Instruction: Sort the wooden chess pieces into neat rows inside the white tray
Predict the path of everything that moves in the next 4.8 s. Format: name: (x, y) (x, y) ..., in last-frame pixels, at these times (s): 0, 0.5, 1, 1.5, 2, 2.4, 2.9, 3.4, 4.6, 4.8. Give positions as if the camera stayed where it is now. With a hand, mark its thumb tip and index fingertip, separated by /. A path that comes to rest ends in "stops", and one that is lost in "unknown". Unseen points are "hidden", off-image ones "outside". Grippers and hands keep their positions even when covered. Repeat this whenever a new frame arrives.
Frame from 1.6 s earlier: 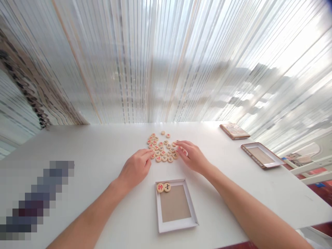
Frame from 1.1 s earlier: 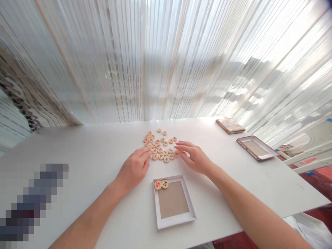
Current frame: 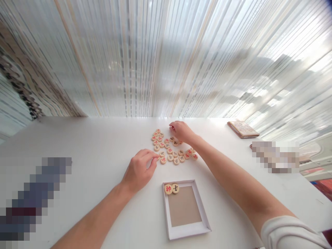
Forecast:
round wooden chess piece with black character: (171, 128) (185, 137) (197, 148) (194, 152) (189, 168) (187, 179) (188, 181) (188, 179) stops
left hand: (155, 157)/(160, 158) (154, 159)/(161, 159) (157, 158)/(161, 159) (157, 159)/(161, 160) (169, 170)/(173, 167) (183, 187)/(186, 177) (183, 188)/(188, 180) (187, 188)/(186, 179) (187, 187)/(190, 180) (187, 187)/(189, 179)
right hand: (166, 129)/(167, 125) (183, 135)/(183, 135) (194, 147)/(192, 144) (192, 156)/(188, 149) (187, 173)/(185, 166) (188, 192)/(186, 180) (187, 188)/(188, 186) (189, 191)/(184, 177) (189, 181)/(175, 177) (190, 186)/(178, 173)

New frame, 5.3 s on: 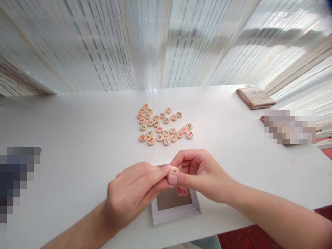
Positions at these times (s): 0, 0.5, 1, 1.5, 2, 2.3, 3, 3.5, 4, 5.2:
round wooden chess piece with black character: (173, 173) (173, 175) (171, 175) (170, 170) (171, 170) (170, 169) (167, 168) (170, 170) (174, 176) (177, 179)
left hand: (171, 181)/(178, 173) (173, 182)/(179, 169) (168, 181)/(176, 167) (165, 174)/(171, 165) (165, 173)/(171, 168) (167, 170)/(167, 164) (164, 167)/(166, 165) (169, 177)/(172, 163) (172, 182)/(179, 172) (172, 185)/(181, 173)
right hand: (167, 192)/(171, 177) (168, 188)/(169, 182) (170, 174)/(164, 183) (168, 194)/(172, 172) (171, 175)/(169, 172) (170, 179)/(164, 166) (171, 174)/(160, 171) (168, 182)/(170, 176) (168, 184)/(177, 181) (171, 202)/(179, 182)

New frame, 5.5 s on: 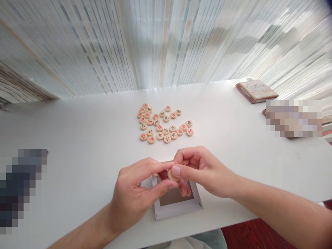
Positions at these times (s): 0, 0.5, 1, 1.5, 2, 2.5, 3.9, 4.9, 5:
round wooden chess piece with black character: (173, 174) (169, 166) (173, 171) (169, 163) (167, 169) (169, 172) (167, 169) stops
left hand: (175, 183)/(179, 166) (168, 174)/(172, 158) (173, 178)/(178, 165) (165, 170)/(173, 154) (166, 171)/(170, 151) (168, 176)/(168, 154) (148, 148)/(152, 148) stops
right hand: (170, 182)/(176, 178) (172, 178)/(167, 170) (168, 188)/(172, 175) (170, 174)/(169, 170) (174, 177)/(161, 168) (174, 177)/(161, 169) (168, 172)/(168, 169) stops

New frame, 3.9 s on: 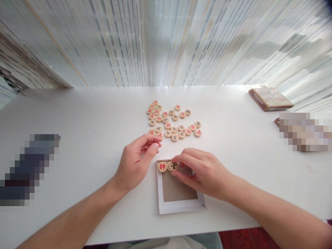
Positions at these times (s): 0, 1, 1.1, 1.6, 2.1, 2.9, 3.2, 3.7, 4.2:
left hand: (158, 143)/(161, 143) (158, 143)/(162, 144) (158, 144)/(161, 144) (155, 141)/(159, 142) (149, 135)/(152, 135) (147, 133)/(147, 132) (150, 137)/(150, 136) (150, 138)/(152, 140) (150, 139)/(152, 141)
right hand: (175, 169)/(175, 166) (174, 169)/(174, 167) (175, 169)/(174, 167) (198, 130)/(197, 136) (206, 119)/(203, 124) (204, 121)/(200, 125) (203, 121)/(199, 126) (201, 122)/(197, 128) (199, 122)/(196, 129)

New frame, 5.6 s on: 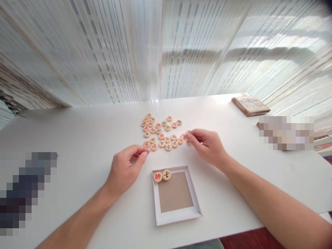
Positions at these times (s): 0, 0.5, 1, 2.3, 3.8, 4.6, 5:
round wooden chess piece with red character: (175, 125) (175, 125) (175, 125) (164, 168) (164, 167) (167, 173) (166, 169)
left hand: (147, 152)/(148, 155) (146, 152)/(148, 156) (144, 150)/(146, 153) (164, 166)/(166, 167) (168, 171)/(168, 160) (168, 180)/(171, 168) (164, 177)/(167, 165)
right hand: (186, 135)/(187, 143) (187, 135)/(187, 143) (185, 126)/(183, 125) (168, 171)/(156, 160) (162, 167)/(158, 165) (162, 174)/(166, 177) (162, 184)/(165, 174)

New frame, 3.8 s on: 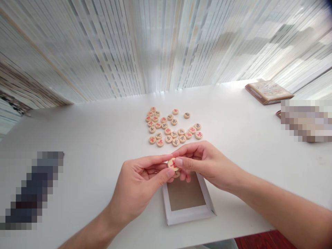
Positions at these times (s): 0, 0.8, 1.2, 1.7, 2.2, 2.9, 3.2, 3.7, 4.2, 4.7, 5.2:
round wooden chess piece with red character: (173, 165) (178, 171) (175, 168) (178, 171) (175, 164) (171, 163) (173, 165) (172, 162) (172, 168) (175, 168) (173, 165)
left hand: (178, 170)/(177, 157) (178, 178)/(181, 166) (174, 176)/(177, 163) (178, 180)/(184, 169) (167, 171)/(176, 161) (168, 168)/(173, 159) (172, 174)/(174, 158) (169, 170)/(174, 164) (175, 176)/(171, 167) (170, 175)/(177, 168) (169, 170)/(174, 162)
right hand: (172, 166)/(166, 163) (172, 174)/(177, 176) (174, 186)/(175, 173) (173, 186)/(181, 178) (175, 172)/(167, 168) (181, 171)/(169, 167) (176, 171)/(170, 159) (172, 171)/(167, 163) (173, 177)/(168, 170) (179, 173)/(179, 167) (178, 172)/(172, 162)

